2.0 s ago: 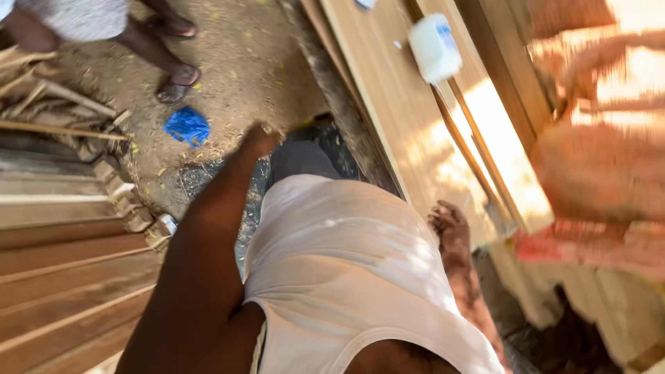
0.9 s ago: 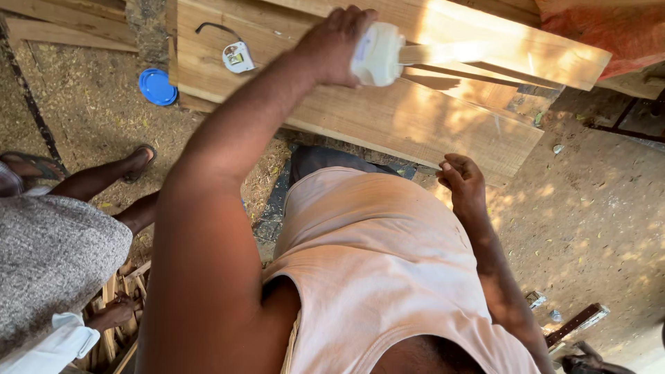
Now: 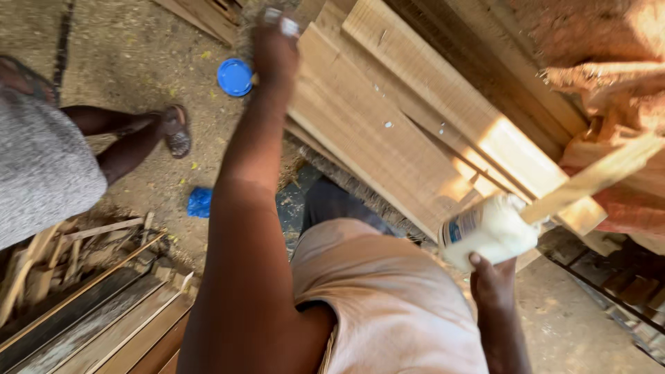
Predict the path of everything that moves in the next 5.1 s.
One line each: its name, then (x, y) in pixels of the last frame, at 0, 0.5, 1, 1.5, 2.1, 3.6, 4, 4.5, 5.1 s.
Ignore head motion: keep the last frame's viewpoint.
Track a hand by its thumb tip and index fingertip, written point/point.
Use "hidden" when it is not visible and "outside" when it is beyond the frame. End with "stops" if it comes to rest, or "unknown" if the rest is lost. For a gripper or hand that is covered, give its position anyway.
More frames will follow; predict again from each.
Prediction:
white plastic glue jar: (488, 232) (485, 196) (547, 279) (561, 365) outside (523, 358) (491, 290) (465, 239) (565, 354)
flat wooden spreader stick: (587, 182) (562, 235) (607, 314) (571, 364) (577, 371) outside (501, 292) (486, 358) (477, 330)
small white tape measure: (283, 23) outside stops
wide wooden plank with scored edge: (384, 145) (384, 145) (363, 123) (392, 118) (407, 165) (416, 128) stops
left hand: (296, 33)/(281, 22) (335, 9)/outside (418, 160)/(427, 129) (423, 160)/(421, 117) (407, 188)/(416, 155) (466, 230)/(466, 212) (481, 239)/(468, 203) (478, 205)/(465, 157) (534, 242)/(526, 208)
right hand: (473, 254)/(493, 217) (463, 258)/(488, 236) (480, 307)/(500, 286) (453, 333)/(468, 311) (462, 339)/(489, 317) outside (506, 305)/(489, 297) (478, 368)/(488, 353) (463, 361)/(464, 337)

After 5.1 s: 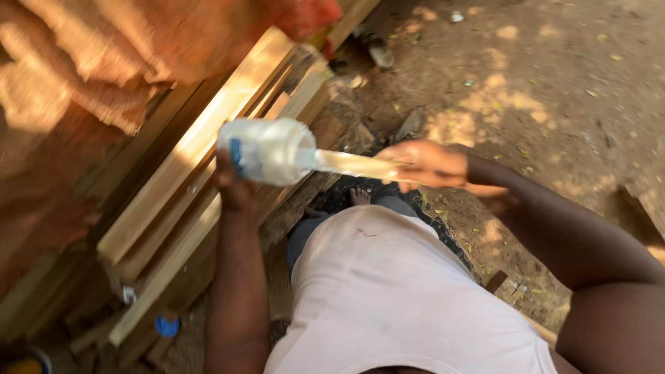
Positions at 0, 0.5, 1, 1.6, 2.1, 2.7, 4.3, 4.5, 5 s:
white plastic glue jar: (266, 151) (254, 135) (210, 176) (209, 194) (213, 192) (208, 195) (195, 205) (198, 203) (207, 170)
flat wooden spreader stick: (351, 163) (346, 152) (342, 100) (361, 70) (340, 79) (316, 114) (309, 112) (278, 145) (260, 149)
left hand: (216, 158)/(230, 132) (205, 147)/(231, 125) (182, 204)/(201, 171) (179, 219)/(200, 186) (179, 217)/(202, 182) (173, 220)/(198, 183) (161, 224)/(184, 188) (160, 226)/(181, 189) (167, 181)/(180, 158)
right hand: (388, 177)/(369, 169) (394, 170)/(379, 165) (371, 132)/(363, 118) (377, 102)/(371, 100) (379, 93)/(371, 76) (361, 123)/(348, 109) (348, 144)/(341, 131) (321, 156)/(316, 139) (307, 145)/(287, 129)

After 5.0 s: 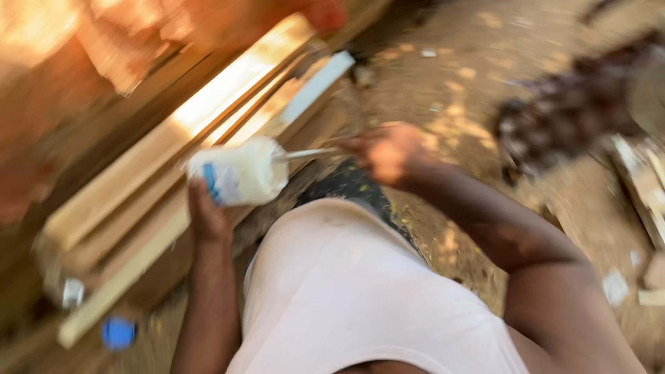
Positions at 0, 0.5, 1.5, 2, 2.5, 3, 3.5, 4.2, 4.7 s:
white plastic glue jar: (238, 172) (278, 179) (275, 195) (330, 176) (378, 133) (355, 118) (320, 129) (271, 194) (265, 196)
flat wooden spreader stick: (310, 154) (339, 197) (337, 184) (377, 206) (426, 165) (448, 154) (447, 114) (389, 107) (379, 113)
left hand: (197, 178)/(210, 157) (245, 183)/(244, 145) (241, 194)/(240, 169) (301, 173)/(296, 135) (357, 124)/(343, 93) (329, 104)/(336, 82) (292, 132)/(308, 113) (240, 209)/(252, 177) (231, 210)/(244, 180)
right hand: (358, 155)/(339, 138) (360, 203)/(339, 187) (371, 195)/(353, 181) (391, 212)/(376, 197) (458, 175)/(439, 167) (496, 170)/(470, 167) (492, 153)/(471, 149) (428, 127)/(422, 113) (418, 139)/(407, 132)

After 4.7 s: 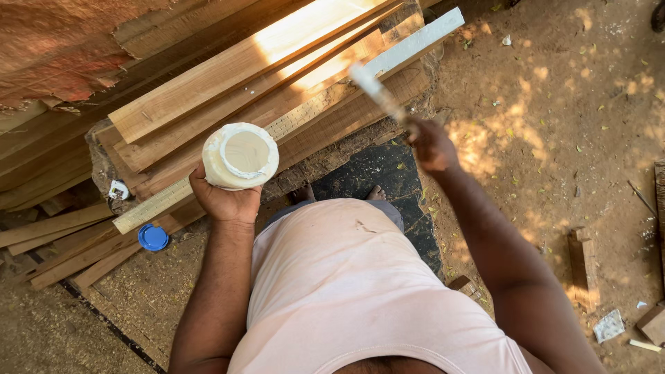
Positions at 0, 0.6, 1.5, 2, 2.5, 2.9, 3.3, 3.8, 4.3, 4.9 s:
white plastic glue jar: (240, 157) (239, 146) (383, 100) (395, 97) (398, 112) (377, 126) (299, 98) (199, 108) (233, 140) (243, 130)
flat wooden spreader stick: (382, 97) (447, 86) (435, 122) (445, 113) (425, 141) (390, 174) (372, 135) (364, 105) (417, 66) (394, 97)
left hand: (201, 164)/(222, 136) (196, 149)/(217, 122) (354, 85)/(350, 51) (370, 93)/(358, 50) (386, 114)/(378, 69) (376, 105)/(376, 57) (256, 79)/(281, 68) (160, 124)/(191, 96) (182, 147)/(216, 124) (186, 141)/(222, 117)
right hand: (415, 133)/(406, 123) (454, 134)/(447, 125) (456, 148)/(444, 116) (470, 133)/(461, 110) (451, 150)/(428, 138) (411, 179)/(389, 167) (418, 165)/(405, 156) (396, 143)/(387, 133) (433, 103)/(435, 83) (420, 137)/(416, 123)

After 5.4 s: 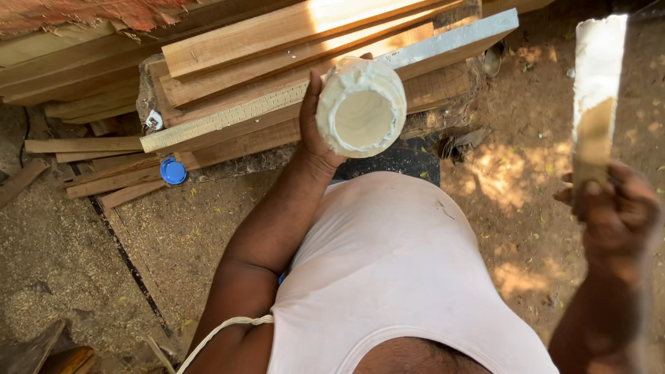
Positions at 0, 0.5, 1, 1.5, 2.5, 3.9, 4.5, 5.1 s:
white plastic glue jar: (359, 106) (402, 86) (376, 71) (391, 109) (349, 84) (316, 132) (315, 132) (373, 158)
flat wooden spreader stick: (596, 109) (501, 144) (449, 115) (476, 111) (458, 152) (443, 116) (401, 123) (569, 74)
left hand: (311, 71)/(372, 61) (341, 66)/(376, 44) (329, 44)/(350, 21) (357, 80)/(369, 64) (295, 66)/(332, 48) (267, 136)/(299, 115) (266, 139)/(299, 115) (324, 135)/(370, 98)
right hand: (598, 185)/(595, 168) (567, 193)/(566, 166) (492, 138)/(474, 119) (491, 127)/(483, 109) (515, 196)/(495, 176) (486, 151)/(477, 134) (445, 162)/(436, 147) (578, 139)/(572, 128)

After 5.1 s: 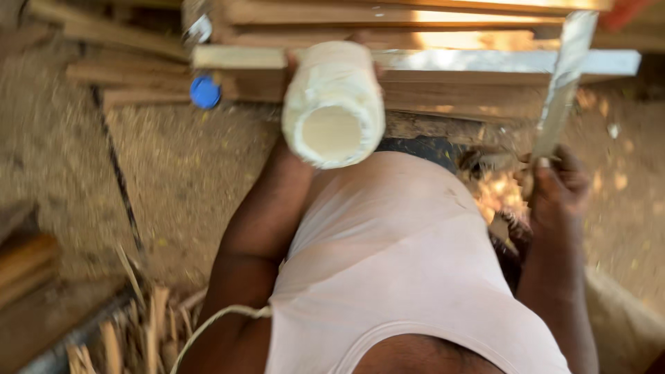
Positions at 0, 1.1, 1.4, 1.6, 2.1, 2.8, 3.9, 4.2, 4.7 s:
white plastic glue jar: (332, 104) (251, 64) (178, 47) (195, 28) (191, 37) (224, 14) (179, 79) (182, 77) (185, 80)
flat wooden spreader stick: (561, 91) (333, 93) (280, 100) (280, 76) (273, 69) (308, 101) (412, 47) (367, 60) (322, 69)
left hand: (284, 56)/(351, 35) (211, 61)/(211, 17) (81, 42)/outside (115, 26)/outside (143, 36)/outside outside (125, 89)/(169, 60) (125, 85)/(170, 55) (136, 89)/(173, 56)
right hand: (542, 162)/(541, 149) (358, 109)/(341, 79) (290, 117)/(287, 88) (302, 98)/(291, 67) (302, 87)/(290, 63) (338, 144)/(340, 128) (426, 99)/(427, 82) (397, 101)/(394, 88) (364, 109)/(362, 96)

